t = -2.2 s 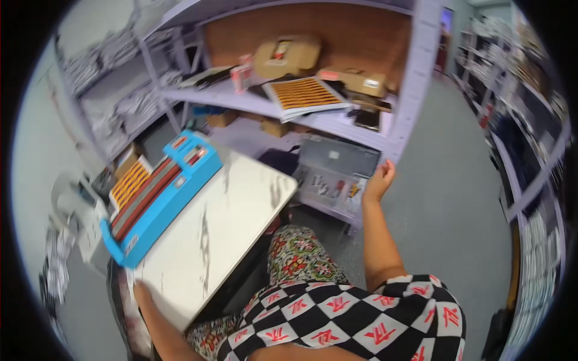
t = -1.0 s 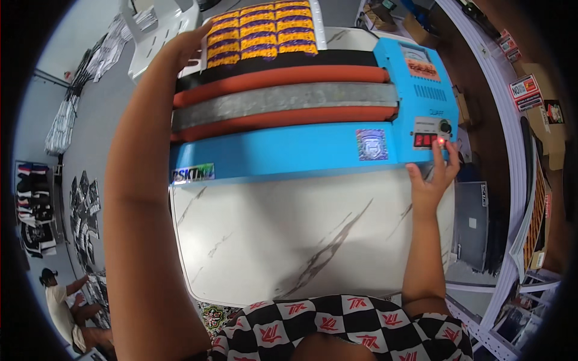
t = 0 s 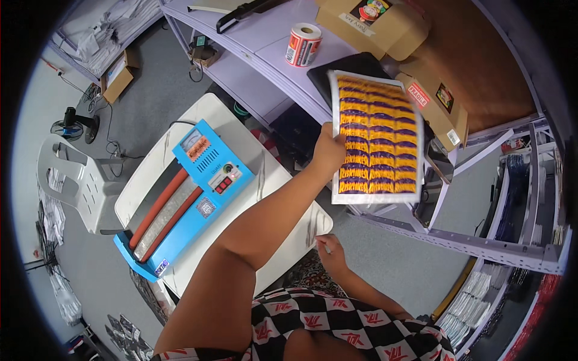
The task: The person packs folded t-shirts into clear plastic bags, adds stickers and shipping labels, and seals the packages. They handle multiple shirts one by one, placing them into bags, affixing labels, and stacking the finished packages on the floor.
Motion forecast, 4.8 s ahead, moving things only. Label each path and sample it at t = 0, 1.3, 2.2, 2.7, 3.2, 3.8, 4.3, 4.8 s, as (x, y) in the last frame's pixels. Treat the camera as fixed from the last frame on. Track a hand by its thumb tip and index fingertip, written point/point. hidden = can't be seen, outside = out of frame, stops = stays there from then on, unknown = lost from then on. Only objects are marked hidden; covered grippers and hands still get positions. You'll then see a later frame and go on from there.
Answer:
blue laminator: (183, 200) (183, 200) (183, 200) (183, 200) (183, 200) (183, 200) (183, 200) (186, 212)
yellow and purple sticker sheet: (377, 140) (380, 125) stops
left hand: (342, 133)/(339, 127) (180, 309)/(180, 307) (157, 304)/(158, 302) (169, 356)/(170, 356) (145, 357)/(147, 356) (89, 315)/(91, 313) (82, 258)/(84, 255) (76, 235)/(78, 233)
right hand: (318, 242)/(318, 238) (243, 244)/(235, 234) (246, 246)/(239, 236) (245, 294)/(243, 279) (226, 284)/(225, 275) (153, 288)/(151, 282) (205, 276)/(205, 273) (191, 278)/(196, 274)

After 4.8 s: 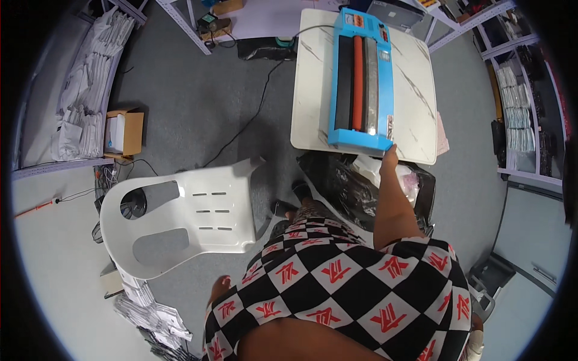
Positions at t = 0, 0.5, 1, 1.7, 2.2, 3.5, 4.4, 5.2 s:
blue laminator: (363, 81) (338, 80) (339, 80) (313, 91) (295, 117) (214, 214) stops
left hand: (227, 276)/(226, 273) (255, 167)/(259, 165) (292, 152)/(303, 148) (254, 146)/(264, 137) (238, 163)/(249, 155) (219, 267)/(221, 259) (241, 267)/(243, 265) (409, 189)/(406, 185)
right hand: (394, 142)/(386, 148) (351, 152)/(347, 158) (377, 16)/(382, 23) (363, 18)/(372, 31) (340, 29)/(350, 46) (199, 143)/(219, 131) (376, 246)/(376, 236) (439, 281)/(439, 280)

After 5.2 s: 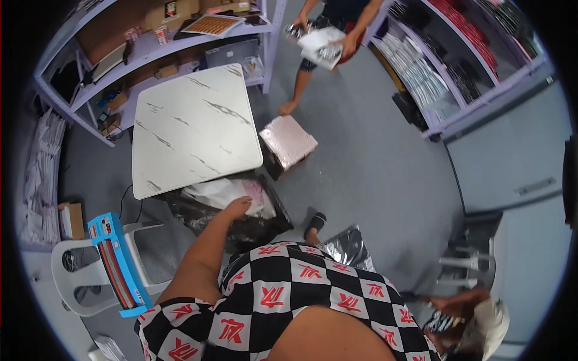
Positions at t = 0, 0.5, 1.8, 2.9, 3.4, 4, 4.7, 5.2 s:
stack of bagged t-shirts with labels: (318, 45) (318, 45) (216, 106) (190, 114) (181, 117) stops
bunch of white logo stickers: hidden hidden hidden hidden hidden hidden (234, 63) (240, 141)
left hand: (249, 202)/(251, 200) (243, 213)/(240, 213) (210, 131)/(202, 140) (190, 146)/(185, 159) (179, 150)/(179, 153) (179, 159)/(175, 175) (233, 98)/(224, 96) (242, 139)/(236, 143)
right hand: (380, 282)/(381, 281) (399, 156)/(398, 155) (222, 89)/(225, 87) (202, 64)/(195, 66) (252, 73)/(251, 73) (237, 81)/(239, 79) (236, 62)/(234, 61) (242, 135)/(230, 139)

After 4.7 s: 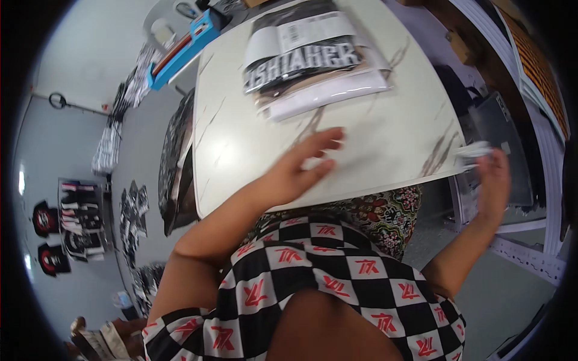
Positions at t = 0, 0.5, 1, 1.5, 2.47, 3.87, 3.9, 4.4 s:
bunch of white logo stickers: (473, 155) (238, 185) (199, 186) (197, 158) (492, 171) hidden hidden hidden
bunch of holographic stickers: hidden hidden hidden hidden hidden (461, 153) (461, 153) (347, 134)
left hand: (323, 160)/(335, 135) (239, 188)/(244, 177) (200, 185)/(198, 175) (193, 159)/(191, 148) (320, 177)/(328, 151) (311, 185)/(322, 177) (312, 184)/(324, 175) (327, 153)/(335, 127)
right hand: (475, 160)/(480, 153) (244, 188)/(239, 165) (208, 184)/(201, 165) (206, 152)/(201, 137) (497, 171)/(500, 167) (456, 153)/(458, 151) (462, 151)/(464, 149) (354, 125)/(352, 115)

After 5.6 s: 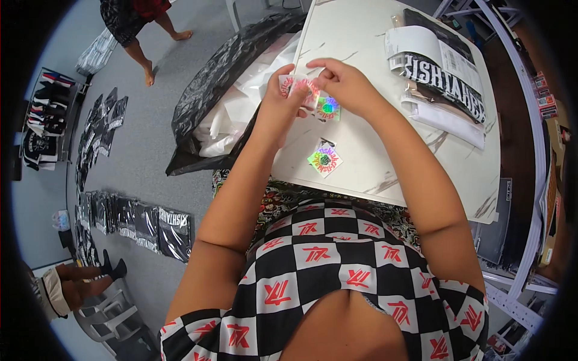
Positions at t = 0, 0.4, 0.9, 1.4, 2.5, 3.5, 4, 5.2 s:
bunch of holographic stickers: (296, 89) (356, 106) (487, 217) hidden hidden hidden hidden hidden
bunch of black logo stickers: hidden hidden hidden (469, 204) (477, 194) (314, 142) (300, 112) (522, 180)
black logo sticker: hidden hidden hidden hidden hidden hidden (314, 126) (323, 108)
left hand: (304, 89)/(292, 71) (357, 114)/(357, 77) (434, 177)/(436, 158) (430, 185)/(424, 171) (432, 189)/(430, 183) (315, 141)/(311, 125) (308, 115)/(299, 93) (430, 164)/(434, 127)
right hand: (318, 82)/(314, 65) (374, 98)/(369, 84) (489, 221)/(489, 219) (459, 205)/(459, 205) (475, 194)/(477, 195) (337, 138)/(331, 114) (320, 111)/(319, 92) (525, 188)/(528, 183)

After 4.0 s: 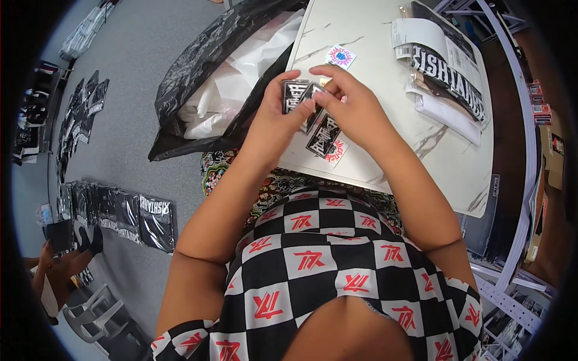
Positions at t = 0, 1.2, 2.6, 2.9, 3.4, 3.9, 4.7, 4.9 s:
bunch of black logo stickers: (297, 97) (516, 183) hidden hidden hidden hidden hidden hidden
black logo sticker: (312, 113) (323, 93) (323, 93) (323, 93) (323, 93) (323, 93) (323, 93) hidden
bunch of gray lettered stickers: hidden hidden hidden (495, 195) (422, 151) (322, 141) (279, 118) (272, 110)
gray lettered sticker: hidden hidden hidden hidden hidden hidden (311, 120) (327, 95)
left hand: (306, 100)/(296, 75) (430, 161)/(437, 123) (401, 167)/(416, 159) (418, 173)/(433, 162) (436, 162)/(408, 114) (323, 150)/(332, 129) (290, 118)/(287, 97) (274, 97)/(281, 88)
right hand: (320, 97)/(319, 75) (519, 192)/(521, 187) (462, 187)/(462, 186) (493, 202)/(489, 199) (420, 168)/(430, 147) (330, 174)/(337, 127) (312, 115)/(314, 85) (332, 90)/(342, 62)

